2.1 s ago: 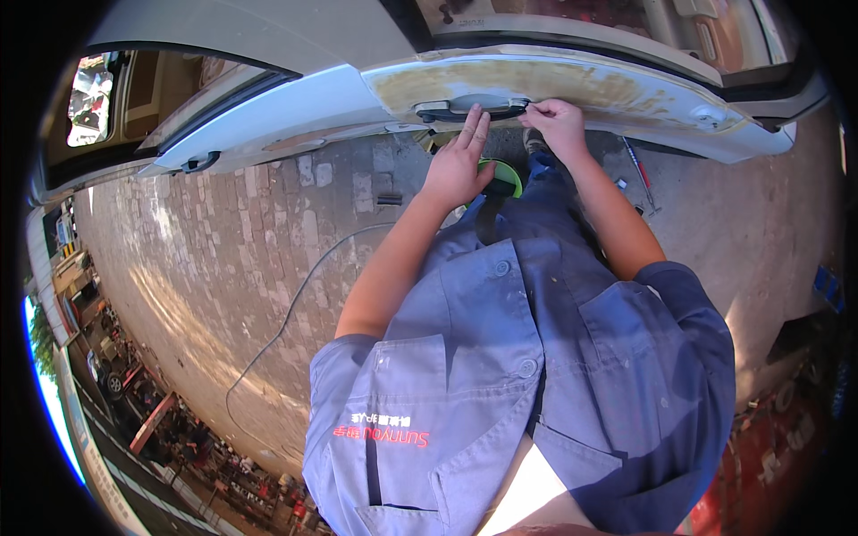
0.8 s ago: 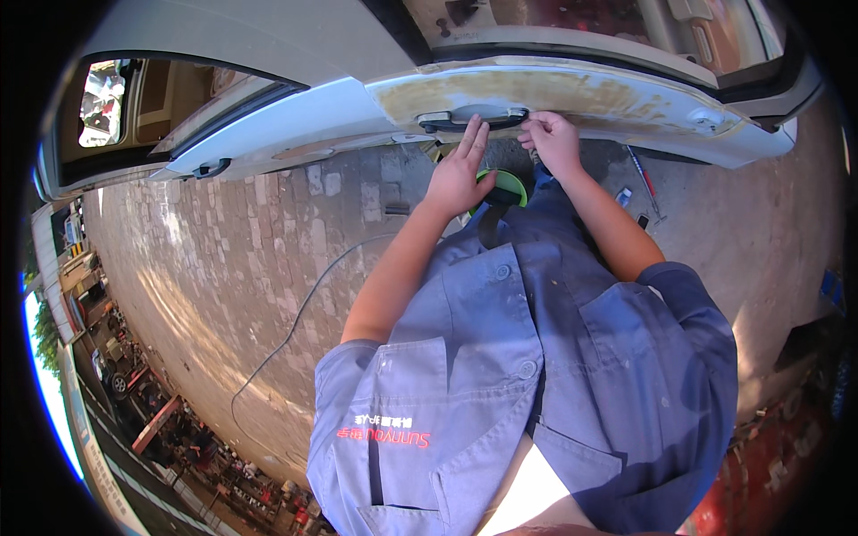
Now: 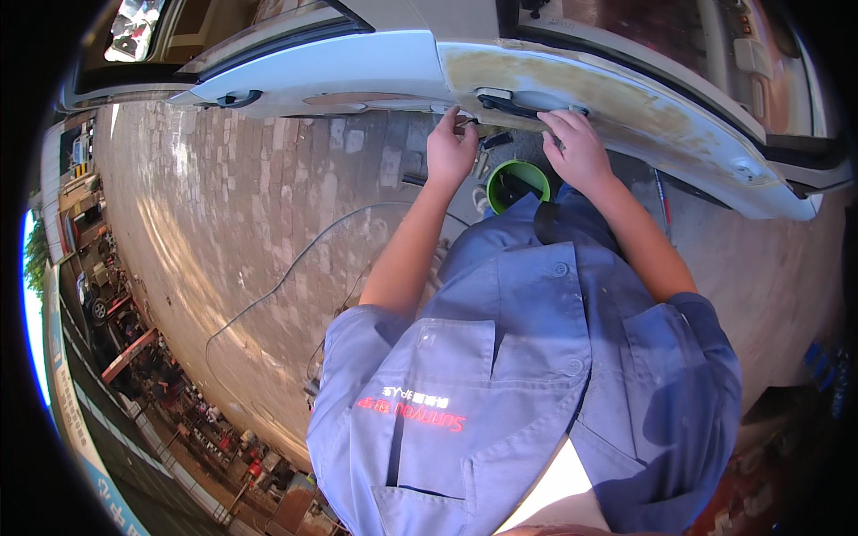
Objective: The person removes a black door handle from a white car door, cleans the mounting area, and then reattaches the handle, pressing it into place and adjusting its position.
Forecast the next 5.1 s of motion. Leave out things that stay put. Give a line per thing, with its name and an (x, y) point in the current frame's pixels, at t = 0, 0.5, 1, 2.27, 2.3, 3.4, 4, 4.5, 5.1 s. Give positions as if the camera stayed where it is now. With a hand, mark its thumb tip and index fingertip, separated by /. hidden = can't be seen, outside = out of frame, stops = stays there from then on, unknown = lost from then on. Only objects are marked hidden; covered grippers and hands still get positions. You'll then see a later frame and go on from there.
white car door with sanded patches: (610, 107) (608, 108) (604, 76) (631, 60) (630, 64) (609, 91) (618, 101) (599, 80) (600, 91)
black door handle: (526, 110) (526, 103) (559, 96) (570, 99) (568, 101) (539, 107) (568, 78) (559, 67) (555, 81)
left hand: (473, 125)/(458, 107) (491, 104)/(497, 100) (524, 103)/(536, 96) (541, 101)/(542, 111) (539, 103)/(541, 111) (521, 107)/(517, 118) (540, 84)/(541, 93) (541, 91)/(545, 85) (531, 90)/(540, 93)
right hand: (547, 134)/(542, 111) (517, 115)/(539, 111) (548, 110)/(551, 100) (581, 122)/(575, 96) (580, 125)/(573, 98) (552, 135)/(549, 104) (574, 103)/(568, 89) (572, 104)/(575, 80) (572, 118)/(568, 92)

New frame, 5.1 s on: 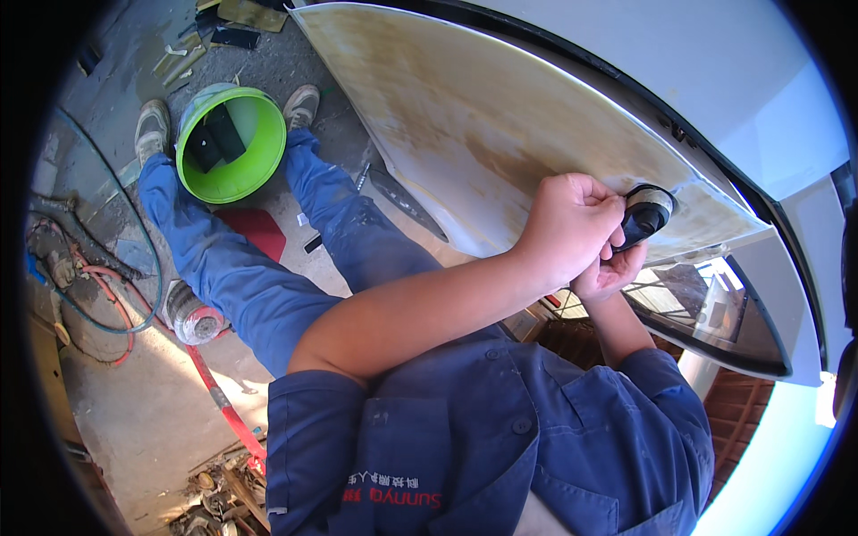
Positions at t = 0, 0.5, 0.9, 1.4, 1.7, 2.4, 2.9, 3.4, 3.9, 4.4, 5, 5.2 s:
white car door with sanded patches: (530, 154) (530, 154) (531, 153) (519, 155) (508, 156) (570, 181) (595, 202) (569, 221) (560, 227) stops
black door handle: (639, 225) (641, 225) (641, 227) (645, 230) (644, 232) (606, 231) (582, 217) (588, 200) (639, 257) stops
small scrap of masking tape: hidden hidden (618, 193) (624, 187) (630, 184) (613, 135) (443, 198) (350, 171) (632, 246) (663, 330) (609, 339) (583, 347)
left hand: (621, 200)/(618, 210) (620, 198)/(620, 212) (616, 193)/(616, 211) (620, 182)/(622, 202) (624, 176)/(627, 195) (606, 165)/(609, 152) (452, 202)/(447, 204) (364, 169)/(352, 178) (622, 263)/(633, 229) (661, 341)/(645, 330) (616, 360)/(594, 339) (585, 397)/(609, 354)
right hand: (588, 241)/(612, 220) (585, 248)/(609, 224) (582, 248)/(613, 222) (588, 244)/(611, 218) (584, 247)/(605, 216) (563, 248)/(591, 229) (553, 240)/(570, 222) (553, 212)/(574, 191) (599, 267)/(616, 237) (656, 344)/(672, 313) (624, 332)/(607, 325) (609, 335)/(573, 342)

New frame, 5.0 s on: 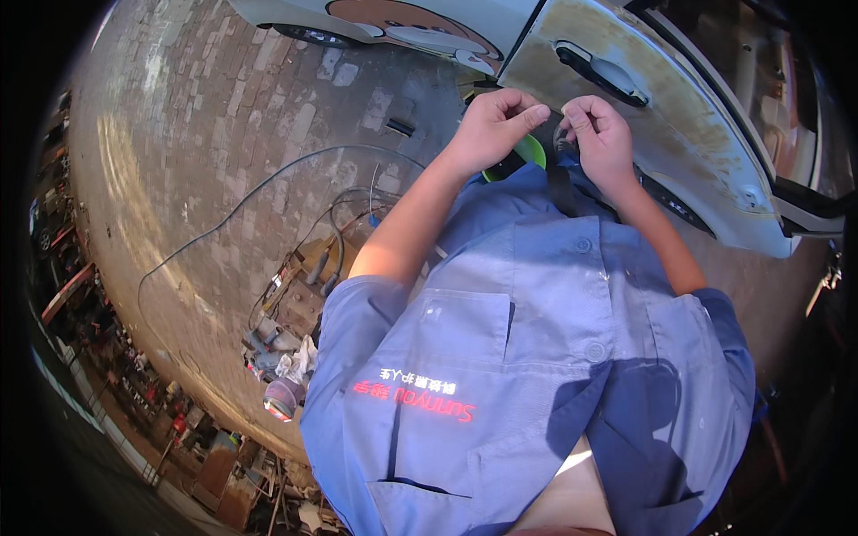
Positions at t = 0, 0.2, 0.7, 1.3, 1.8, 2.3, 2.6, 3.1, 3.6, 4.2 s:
white car door with sanded patches: (657, 121) (657, 121) (657, 121) (664, 115) (657, 110) (636, 118) (636, 138) (634, 162) (604, 144) (583, 175)
black door handle: (598, 78) (598, 78) (598, 78) (593, 68) (578, 73) (565, 59) (577, 85) (599, 124) (594, 135) (586, 139)
small scrap of masking tape: (555, 113) (566, 130) hidden hidden hidden hidden hidden hidden hidden hidden
left hand: (544, 114)/(541, 115) (550, 144)/(550, 117) (567, 155)/(561, 161) (398, 150)/(396, 163) (439, 255)/(448, 264) (522, 317)/(532, 322) (497, 297)/(500, 304) (444, 216)/(446, 228) (481, 127)/(484, 138) (475, 128)/(477, 141)
right hand: (566, 106)/(562, 110) (571, 115)/(560, 130) (563, 126)/(556, 160) (592, 82)/(606, 72) (580, 87)/(595, 79) (569, 76)/(585, 61) (580, 101)/(594, 88) (595, 134)/(606, 121) (600, 146)/(607, 141) (584, 152)/(592, 147)

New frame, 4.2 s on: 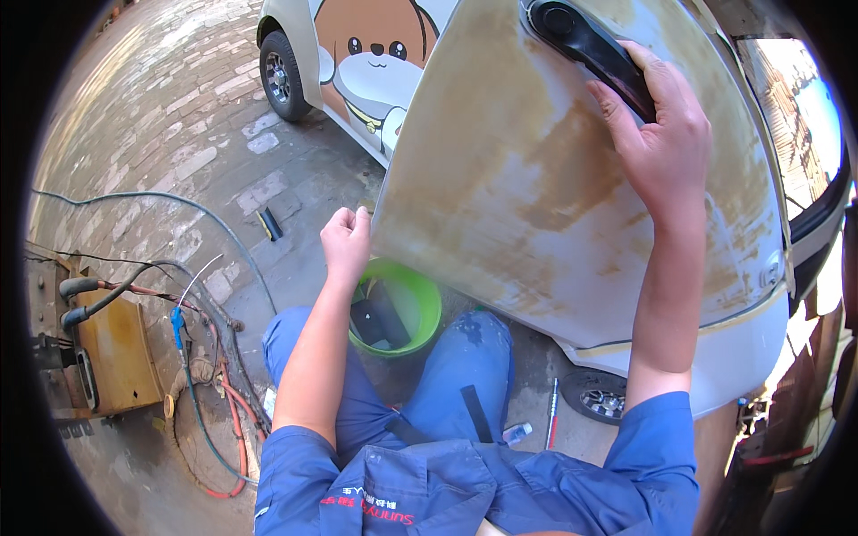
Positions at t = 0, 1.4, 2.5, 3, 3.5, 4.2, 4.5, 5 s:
white car door with sanded patches: (576, 188) (518, 189) (653, 175) (648, 205) (633, 209) (622, 205) stops
black door handle: (601, 56) (668, 92) (664, 101) (673, 97) (670, 95) (665, 90) stops
left hand: (360, 209)/(354, 232) (612, 87)/(608, 101) (592, 119)/(558, 68) (530, 76)/(500, 23) (526, 12)/outside (528, 42)/(508, 21) (526, 42)/(499, 32) (530, 50)/(494, 48)
right hand: (597, 81)/(621, 42) (657, 130)/(668, 75) (657, 144)/(669, 92) (660, 146)/(678, 92) (650, 141)/(673, 82) (646, 134)/(671, 78) stops

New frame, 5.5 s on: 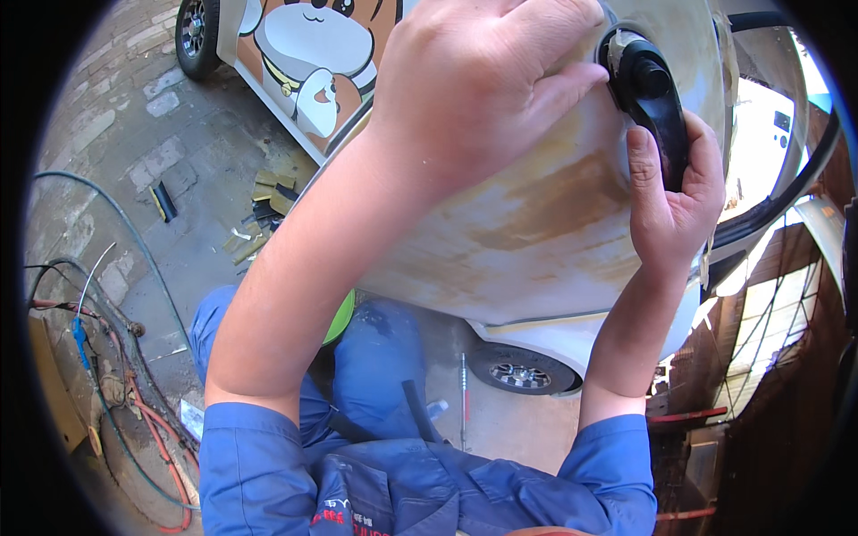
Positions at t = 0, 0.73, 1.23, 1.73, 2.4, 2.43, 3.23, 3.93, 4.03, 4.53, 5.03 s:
white car door with sanded patches: (563, 201) (611, 181) (650, 224) (612, 247) (601, 231) (601, 229) (634, 160) (619, 158) (620, 163) (624, 190) (624, 196)
black door handle: (657, 110) (613, 118) (626, 117) (673, 157) (658, 130) (658, 127) (620, 137) (625, 155) (628, 155) stops
left hand: (595, 71)/(604, 18) (640, 25)/(643, 17) (664, 116)/(656, 61) (609, 114)/(610, 71) (567, 63)/(549, 23) (566, 58)/(546, 18) (644, 54)/(636, 47) (650, 59)/(633, 86) (649, 66)/(633, 89) (647, 72)/(637, 87) (658, 74)/(646, 103)
right hand: (630, 128)/(660, 107) (613, 165)/(653, 145) (596, 161)/(661, 135) (645, 174)/(666, 158) (609, 155)/(663, 140) (608, 155)/(660, 140) (588, 186)/(637, 176) (614, 196)/(626, 185) (616, 196)/(629, 185) (609, 210)/(635, 196) (597, 217)/(636, 202)

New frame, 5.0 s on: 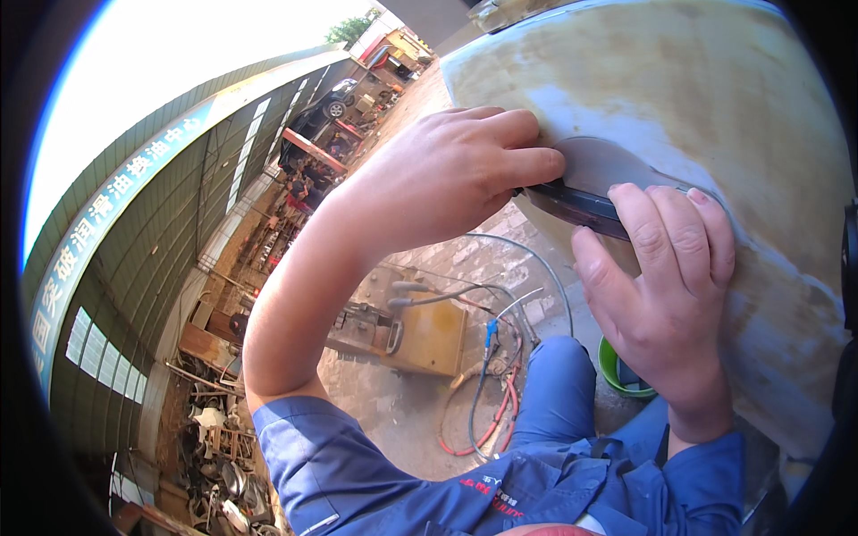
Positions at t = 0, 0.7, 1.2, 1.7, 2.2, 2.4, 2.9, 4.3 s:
white car door with sanded patches: (737, 221) (742, 233) (744, 244) (743, 241) (736, 228) (719, 219) (617, 249) (633, 245)
black door handle: (583, 208) (591, 206) (584, 201) (580, 204) (578, 204) (582, 203) (593, 193) (638, 188)
strip of masking tape: hidden hidden (538, 153) (526, 150) (506, 149) (511, 148) (516, 144) (523, 169)
left hand: (506, 179)/(553, 168) (544, 153)/(516, 155) (541, 139)/(529, 152) (517, 132)/(513, 147) (483, 133)/(484, 148) (486, 133)/(488, 149) (483, 132)/(498, 148) (528, 164)/(510, 157)
right hand: (605, 262)/(591, 241) (609, 255)/(596, 236) (603, 266)/(594, 234) (610, 274)/(595, 237) (618, 274)/(600, 240) (623, 272)/(603, 239) (636, 268)/(619, 230) (630, 222)/(662, 193)

